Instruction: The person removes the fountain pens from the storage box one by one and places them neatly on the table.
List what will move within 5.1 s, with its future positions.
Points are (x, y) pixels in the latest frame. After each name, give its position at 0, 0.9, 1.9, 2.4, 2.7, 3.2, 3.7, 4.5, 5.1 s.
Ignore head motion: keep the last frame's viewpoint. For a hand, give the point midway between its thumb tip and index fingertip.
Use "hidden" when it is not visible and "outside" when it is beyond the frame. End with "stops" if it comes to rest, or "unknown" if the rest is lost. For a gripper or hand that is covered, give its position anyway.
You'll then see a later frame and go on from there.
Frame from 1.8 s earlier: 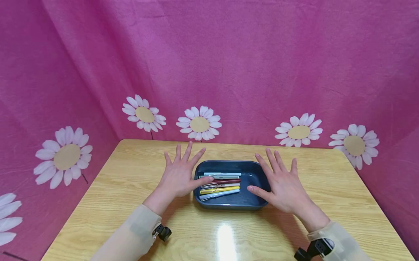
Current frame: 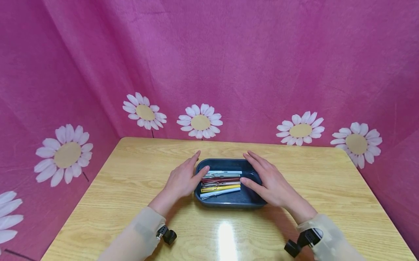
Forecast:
right hand: (244, 165) (239, 165) (236, 164) (234, 164) (233, 166) (229, 169) (226, 172) stops

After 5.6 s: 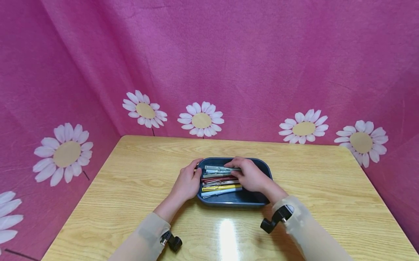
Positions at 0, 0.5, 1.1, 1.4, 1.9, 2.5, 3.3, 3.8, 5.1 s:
gray-green fountain pen: (225, 169) (227, 170) (232, 169) (237, 169) (248, 170) (264, 171) (287, 171) (296, 172) (303, 183)
right hand: (229, 168) (230, 169) (237, 169) (241, 169) (252, 171) (267, 171) (288, 171) (297, 173) (303, 181)

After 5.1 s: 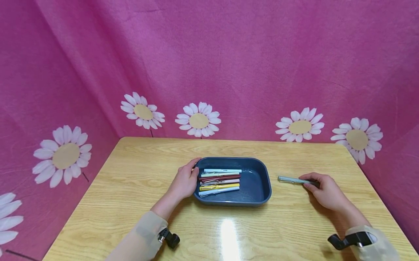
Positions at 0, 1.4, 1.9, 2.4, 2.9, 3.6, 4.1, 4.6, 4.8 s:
right hand: (300, 179) (295, 176) (285, 170) (273, 168) (260, 167) (243, 167) (237, 167) (231, 169) (229, 170)

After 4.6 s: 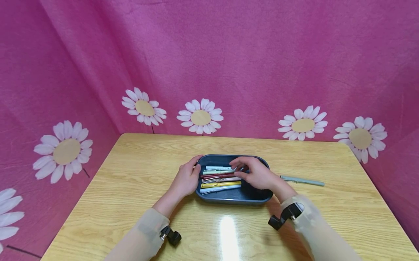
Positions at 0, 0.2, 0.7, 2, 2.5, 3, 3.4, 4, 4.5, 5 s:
dark red fountain pen: (222, 176) (222, 176) (222, 176) (223, 174) (226, 172) (233, 170) (240, 169) (255, 169) (275, 170) (288, 171)
right hand: (233, 167) (231, 168) (228, 169) (226, 170) (228, 170) (235, 169) (242, 168) (257, 170) (275, 171) (287, 172)

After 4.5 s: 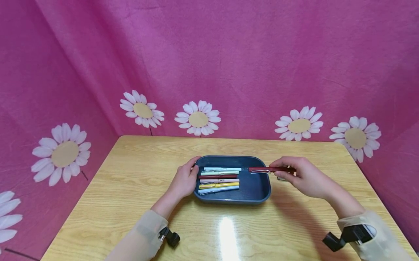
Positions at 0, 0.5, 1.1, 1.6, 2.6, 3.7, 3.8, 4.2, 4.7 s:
dark red fountain pen: (271, 170) (284, 171) (296, 174) (298, 178) (300, 186) stops
right hand: (272, 171) (283, 172) (293, 174) (297, 178) (298, 185) (298, 183) (297, 182) (292, 173) (278, 166)

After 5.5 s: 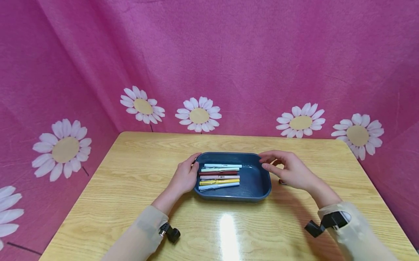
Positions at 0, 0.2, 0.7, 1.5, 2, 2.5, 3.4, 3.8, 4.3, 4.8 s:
right hand: (261, 160) (257, 160) (246, 161) (235, 162) (231, 164) (228, 165) (226, 167) stops

